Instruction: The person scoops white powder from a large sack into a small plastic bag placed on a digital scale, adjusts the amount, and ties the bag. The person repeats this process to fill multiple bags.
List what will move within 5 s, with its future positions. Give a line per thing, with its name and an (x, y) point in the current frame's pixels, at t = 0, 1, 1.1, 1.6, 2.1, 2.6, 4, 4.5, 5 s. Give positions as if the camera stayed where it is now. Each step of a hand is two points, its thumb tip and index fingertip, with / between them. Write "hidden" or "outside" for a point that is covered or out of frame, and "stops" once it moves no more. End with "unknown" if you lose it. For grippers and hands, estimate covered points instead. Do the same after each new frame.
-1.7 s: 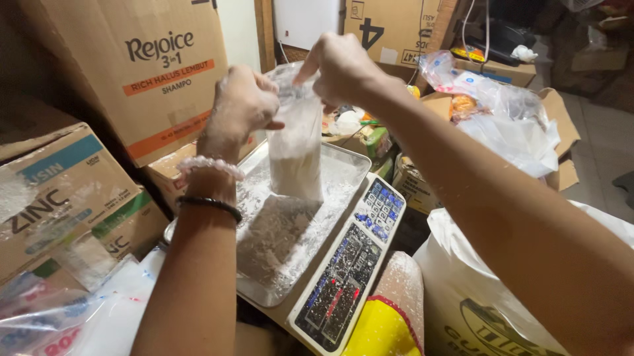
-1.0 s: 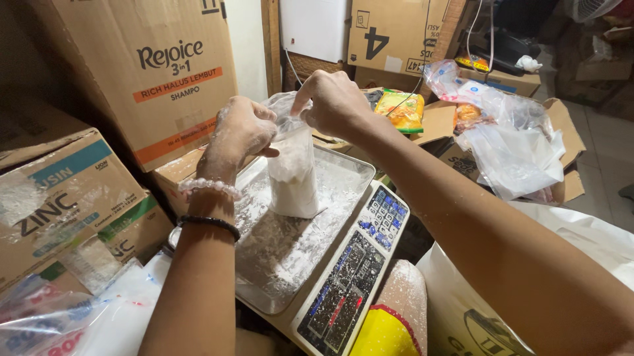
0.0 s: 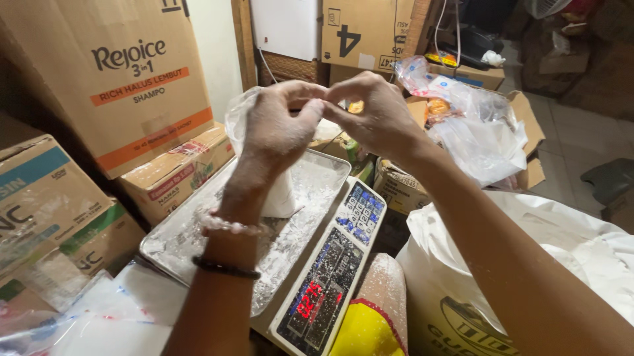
blue plastic spoon: hidden (477, 280) (477, 278) (477, 271) (478, 264) (496, 230) (267, 113) (268, 137) (271, 138)
left hand: (315, 106)/(322, 97) (457, 235)/(459, 228) (461, 239)/(463, 233) (459, 240)/(462, 237) (461, 244)/(461, 238) (455, 240)/(459, 234) (276, 181)/(288, 170) (246, 182)/(245, 156) (252, 182)/(233, 149)
right hand: (319, 109)/(323, 103) (481, 271)/(478, 267) (476, 284)/(479, 279) (475, 273)/(479, 273) (485, 266)/(486, 261) (521, 239)/(528, 232) (270, 77)/(270, 67) (277, 116)/(280, 108) (283, 126)/(291, 123)

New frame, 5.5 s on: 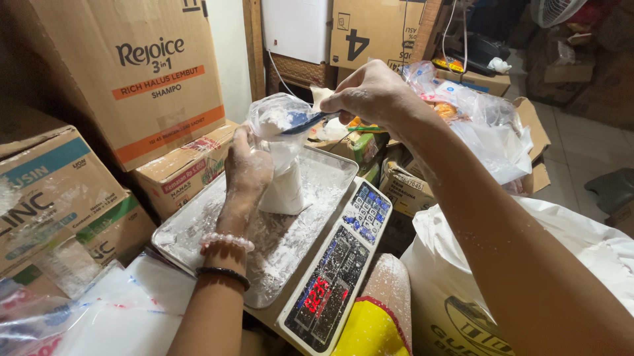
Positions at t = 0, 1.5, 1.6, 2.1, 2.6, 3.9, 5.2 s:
blue plastic spoon: (297, 123) (305, 114) (303, 112) (295, 111) (300, 109) (290, 144) (306, 107)
left hand: (260, 146)/(247, 121) (245, 137)/(235, 104) (248, 138)/(235, 104) (243, 134)/(237, 102) (240, 134)/(236, 103) (266, 148)/(258, 140) (249, 139)/(243, 106)
right hand: (325, 106)/(329, 107) (332, 92)/(340, 96) (327, 90)/(335, 91) (317, 89)/(315, 81) (336, 88)/(342, 88) (307, 131)/(312, 131) (350, 97)/(355, 99)

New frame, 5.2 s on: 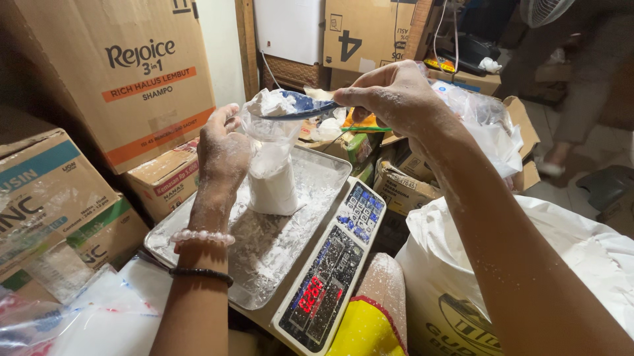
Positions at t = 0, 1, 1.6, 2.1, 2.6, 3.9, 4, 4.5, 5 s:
blue plastic spoon: (295, 107) (308, 115) (340, 147) (432, 194) (509, 235) (362, 153) (344, 139) (285, 115) (267, 154)
left hand: (239, 140)/(232, 106) (232, 142)/(232, 106) (264, 168)/(278, 135) (359, 205)/(374, 177) (421, 229)/(434, 207) (277, 186)/(296, 155) (262, 180)/(282, 152) (229, 169)/(239, 151) (251, 164)/(254, 157)
right hand: (338, 95)/(344, 98) (350, 109)/(353, 114) (389, 148)/(386, 153) (480, 206)/(478, 217) (541, 256)/(547, 255) (414, 152)/(415, 157) (393, 138)/(396, 144) (311, 88)/(315, 89) (288, 120)/(286, 124)

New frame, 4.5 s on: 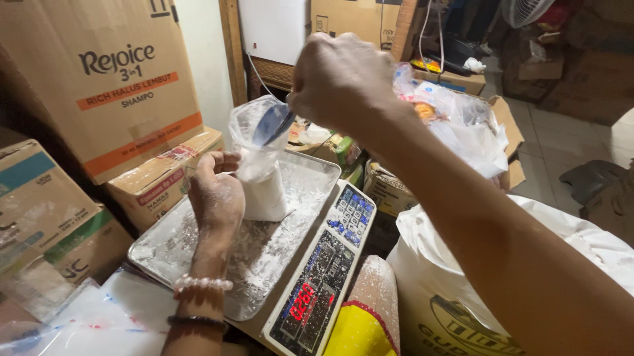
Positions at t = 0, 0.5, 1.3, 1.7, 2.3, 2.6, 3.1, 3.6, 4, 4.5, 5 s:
blue plastic spoon: (276, 124) (258, 163) (279, 117) (286, 120) (287, 125) (289, 128) (291, 131) (296, 132) (302, 133) (303, 128) (270, 147)
left hand: (220, 178)/(230, 159) (242, 172)/(245, 164) (223, 156)/(224, 130) (217, 163)/(219, 129) (213, 161)/(220, 127) (214, 165)/(223, 128) (217, 170)/(226, 135) (219, 173)/(231, 146) (224, 173)/(236, 151) (225, 174)/(233, 154) (246, 171)/(233, 159)
right hand: (303, 96)/(306, 97) (279, 128)/(277, 132) (319, 105)/(323, 106) (331, 111)/(334, 112) (334, 119)/(336, 118) (338, 121)/(338, 124) (338, 124)/(338, 126) (344, 126)/(344, 126) (349, 128)/(350, 129) (349, 122)/(350, 124) (291, 122)/(290, 120)

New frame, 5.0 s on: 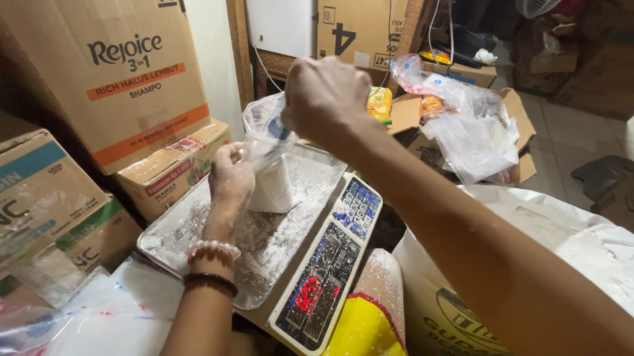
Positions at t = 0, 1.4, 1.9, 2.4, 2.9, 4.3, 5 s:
blue plastic spoon: (279, 136) (295, 117) (304, 128) (321, 145) (322, 156) (491, 230) (482, 257)
left hand: (254, 161)/(241, 149) (226, 155)/(230, 121) (229, 162)/(240, 126) (258, 166)/(271, 136) (266, 180)/(282, 151) (441, 251)/(465, 232) (448, 265)/(465, 248)
right hand: (300, 111)/(299, 108) (341, 109)/(345, 112) (355, 124)/(357, 127) (373, 146)/(373, 151) (374, 158)/(373, 161) (543, 240)/(547, 248) (506, 266)/(514, 254)

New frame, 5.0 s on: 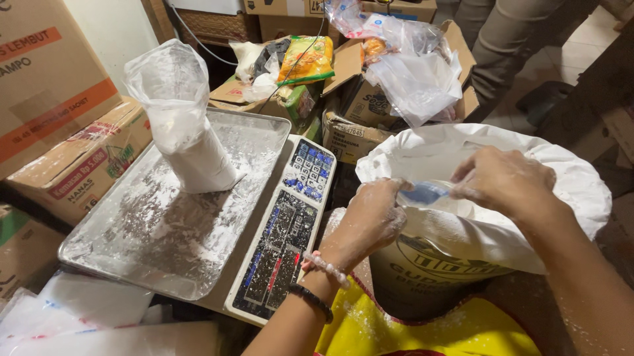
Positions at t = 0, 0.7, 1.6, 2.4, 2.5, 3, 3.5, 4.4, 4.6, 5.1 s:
small clear plastic bag of white powder: (184, 124) (184, 124) (167, 125) (119, 139) (115, 139) (112, 151) (114, 147) (156, 168) (154, 167) (150, 171)
blue plastic spoon: (428, 192) hidden hidden hidden hidden hidden hidden hidden (405, 212) (405, 212)
left hand: (393, 207)/(408, 187) (219, 140)/(239, 114) (121, 80)/(107, 83) (47, 94)/(48, 97) (34, 92)/(31, 93) (29, 89)/(21, 109) (107, 132)/(81, 76) (157, 131)/(159, 144) (157, 129)/(148, 137) (136, 119)/(157, 155)
right hand: (450, 196)/(456, 183) (238, 89)/(247, 86) (172, 77)/(180, 78) (150, 59)/(146, 53) (148, 53)/(145, 47) (118, 62)/(114, 60) (136, 164)/(134, 111) (86, 138)/(122, 144) (109, 142)/(117, 122) (104, 122)/(117, 143)

